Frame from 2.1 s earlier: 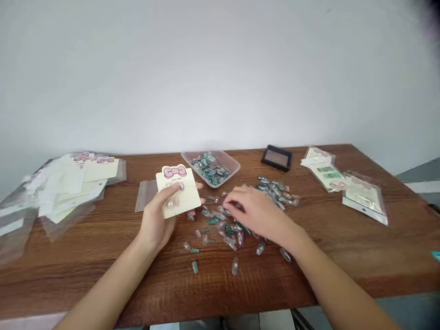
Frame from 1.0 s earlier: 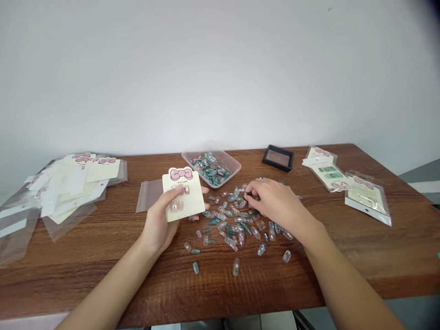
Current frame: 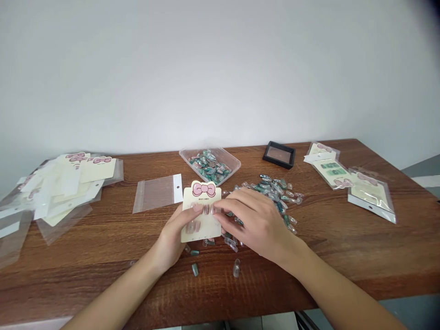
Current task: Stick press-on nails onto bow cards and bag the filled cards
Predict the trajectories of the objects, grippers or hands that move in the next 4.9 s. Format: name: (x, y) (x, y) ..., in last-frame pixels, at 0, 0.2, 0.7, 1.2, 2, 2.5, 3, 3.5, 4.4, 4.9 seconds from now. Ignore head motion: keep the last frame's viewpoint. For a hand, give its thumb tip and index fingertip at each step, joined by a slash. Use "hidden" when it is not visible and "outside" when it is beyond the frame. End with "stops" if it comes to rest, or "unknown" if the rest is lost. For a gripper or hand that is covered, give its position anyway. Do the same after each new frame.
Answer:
cream card with pink bow: (201, 213) (202, 213) (200, 211) (172, 191) (176, 194) stops
pink press-on nail: (212, 210) (213, 210) (213, 208) (179, 184) (186, 188) stops
left hand: (202, 203)/(213, 203) (202, 205)/(213, 205) (199, 199)/(213, 207) (182, 181)/(186, 169) (176, 183)/(192, 179) (173, 182)/(195, 184) (173, 183)/(194, 180) (174, 182)/(196, 181) (175, 181)/(196, 181) (173, 182)/(193, 180)
right hand: (219, 211)/(218, 209) (219, 210)/(217, 209) (218, 212)/(214, 206) (201, 233)/(199, 226) (196, 237)/(197, 238) (196, 239)/(195, 239) (196, 236)/(195, 233) (195, 236)/(195, 231) (195, 236)/(195, 234) (203, 239)/(197, 236)

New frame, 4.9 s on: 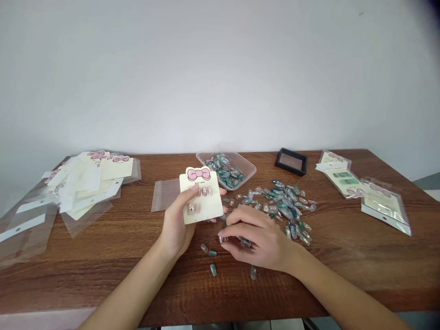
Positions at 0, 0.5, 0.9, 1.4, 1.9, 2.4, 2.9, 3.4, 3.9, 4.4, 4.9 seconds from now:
cream card with pink bow: (201, 196) (215, 208) (218, 210) (218, 211) (219, 212) (221, 212) (215, 211) (208, 206) stops
pink press-on nail: (210, 192) (225, 205) (230, 209) (230, 208) (231, 211) (232, 212) (225, 206) (217, 200) stops
pink press-on nail: (221, 238) (235, 210) (234, 210) (234, 210) (237, 212) (237, 213) (230, 206) (222, 200) stops
left hand: (200, 184)/(216, 183) (218, 196)/(231, 197) (223, 201)/(235, 198) (223, 201)/(233, 197) (221, 202)/(234, 200) (222, 201)/(234, 205) (224, 205)/(224, 190) (223, 209)/(215, 185) (222, 210)/(214, 186) (224, 204)/(215, 180) (221, 202)/(213, 181)
right hand: (226, 240)/(221, 237) (242, 210)/(236, 207) (240, 211)/(234, 206) (239, 212)/(235, 207) (240, 215)/(239, 204) (240, 217)/(237, 210) (258, 203)/(253, 194) (307, 203)/(303, 201) (297, 200)/(299, 207) (288, 194)/(293, 200) (282, 204)/(276, 194)

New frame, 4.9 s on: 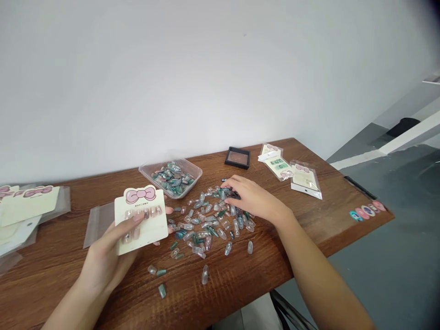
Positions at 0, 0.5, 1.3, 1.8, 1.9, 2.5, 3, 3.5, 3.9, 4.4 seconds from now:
cream card with pink bow: (142, 220) (139, 219) (137, 215) (131, 213) (132, 214) (133, 213) (132, 214) stops
pink press-on nail: (153, 212) (151, 210) (148, 209) (143, 206) (144, 206) (144, 206) (144, 207) stops
pink press-on nail: (159, 211) (157, 209) (154, 207) (149, 205) (150, 205) (150, 204) (150, 205) stops
pink press-on nail: hidden hidden hidden hidden hidden hidden (200, 224) (196, 228) (196, 246) (197, 244)
left hand: (152, 216)/(152, 193) (147, 212)/(152, 191) (144, 208)/(159, 199) (135, 206)/(148, 190) (136, 207)/(150, 190) (136, 207)/(149, 188) (136, 207)/(149, 188) (126, 205)/(149, 191) stops
right hand: (228, 199)/(222, 190) (211, 209)/(206, 203) (186, 248)/(179, 229) (200, 227)/(193, 218) (200, 240)/(191, 222) (204, 221)/(205, 221) (204, 223)/(205, 225) (202, 227)/(198, 230) (199, 245)/(201, 250) (201, 247)/(197, 241)

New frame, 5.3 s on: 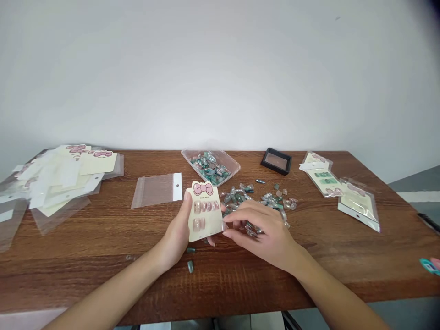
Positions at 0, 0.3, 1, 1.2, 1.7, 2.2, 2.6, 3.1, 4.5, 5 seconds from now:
cream card with pink bow: (204, 212) (209, 218) (210, 220) (211, 219) (210, 215) (180, 191) (167, 182) (163, 181) (157, 178) (158, 179)
pink press-on nail: (213, 205) (219, 212) (219, 214) (220, 214) (219, 211) (185, 184) (173, 175) (169, 173) (164, 172) (165, 172)
pink press-on nail: (217, 204) (223, 211) (223, 214) (224, 214) (223, 210) (190, 182) (177, 173) (174, 172) (168, 171) (169, 171)
pink press-on nail: (223, 226) (215, 231) (213, 232) (213, 232) hidden hidden hidden hidden hidden hidden
left hand: (192, 188)/(222, 204) (198, 196)/(227, 225) (198, 199)/(225, 222) (209, 205)/(228, 226) (225, 230)/(230, 226) (199, 194)/(201, 184) (184, 182)/(185, 171) (178, 179)/(180, 171) (173, 179)/(175, 170) (173, 179)/(175, 170)
right hand: (227, 230)/(226, 224) (217, 235)/(218, 231) (216, 237)/(217, 232) (216, 236)/(219, 235) (220, 243)/(225, 230) (236, 171)/(232, 173) (208, 169)/(207, 160) (208, 169)/(207, 161) (233, 245)/(230, 237) (241, 245)/(237, 246)

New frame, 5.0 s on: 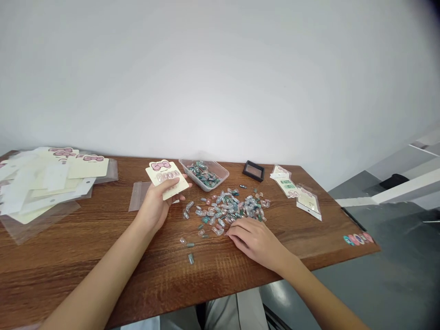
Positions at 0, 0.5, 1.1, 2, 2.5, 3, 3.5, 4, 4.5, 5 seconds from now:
cream card with pink bow: (167, 180) (168, 180) (168, 179) (178, 184) (179, 184) (180, 184) (180, 184) (186, 189) (195, 196) (196, 197)
pink press-on nail: (173, 174) (174, 175) (174, 175) (185, 179) (187, 180) (188, 180) (188, 181) (195, 186) (203, 192) (204, 194)
pink press-on nail: (177, 173) (177, 174) (177, 174) (189, 178) (191, 180) (192, 180) (192, 181) (199, 185) (207, 192) (208, 194)
pink press-on nail: hidden hidden hidden (180, 192) (182, 194) (182, 194) (182, 194) (188, 199) (196, 207) hidden
pink press-on nail: (226, 233) (226, 233) (230, 230) (227, 230) (226, 230) (228, 232) (227, 232) (226, 229) (205, 210) (201, 209)
left hand: (181, 179)/(180, 173) (181, 180)/(180, 173) (181, 179)/(181, 172) (181, 177)/(191, 173) (182, 179)/(194, 173) (181, 178)/(193, 178) (182, 179)/(194, 174) (190, 184)/(202, 182) (198, 197)/(209, 199) (201, 202)/(205, 202)
right hand: (233, 234)/(229, 237) (230, 236)/(229, 232) (235, 226)/(236, 230) (231, 231)/(230, 231) (234, 232)/(226, 233) (231, 234)/(229, 234) (229, 234)/(229, 231) (230, 230)/(229, 227) (209, 212)/(207, 209) (206, 212)/(204, 207)

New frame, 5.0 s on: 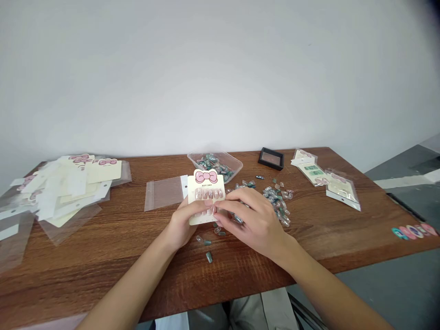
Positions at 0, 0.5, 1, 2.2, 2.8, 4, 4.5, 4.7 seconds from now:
cream card with pink bow: (207, 197) (207, 198) (206, 193) (192, 186) (195, 188) (207, 197) (211, 199) (211, 200)
pink press-on nail: (216, 193) (216, 194) (214, 189) (198, 180) (202, 182) (216, 193) (221, 196) (220, 196)
pink press-on nail: (221, 192) (221, 193) (218, 187) (202, 179) (206, 180) (221, 192) (225, 196) (225, 197)
pink press-on nail: hidden hidden hidden (241, 225) (248, 254) (244, 238) (224, 215) (223, 214)
left hand: (213, 203)/(218, 201) (216, 205)/(221, 195) (221, 201)/(223, 191) (206, 191)/(204, 173) (211, 192)/(210, 180) (214, 200)/(223, 186) (213, 193)/(225, 199) (213, 191)/(226, 203)
right hand: (221, 213)/(217, 207) (220, 212)/(217, 209) (236, 210)/(228, 203) (245, 223)/(243, 228) (254, 253)/(250, 254) (250, 239)/(243, 235) (228, 216)/(223, 213) (229, 216)/(223, 211)

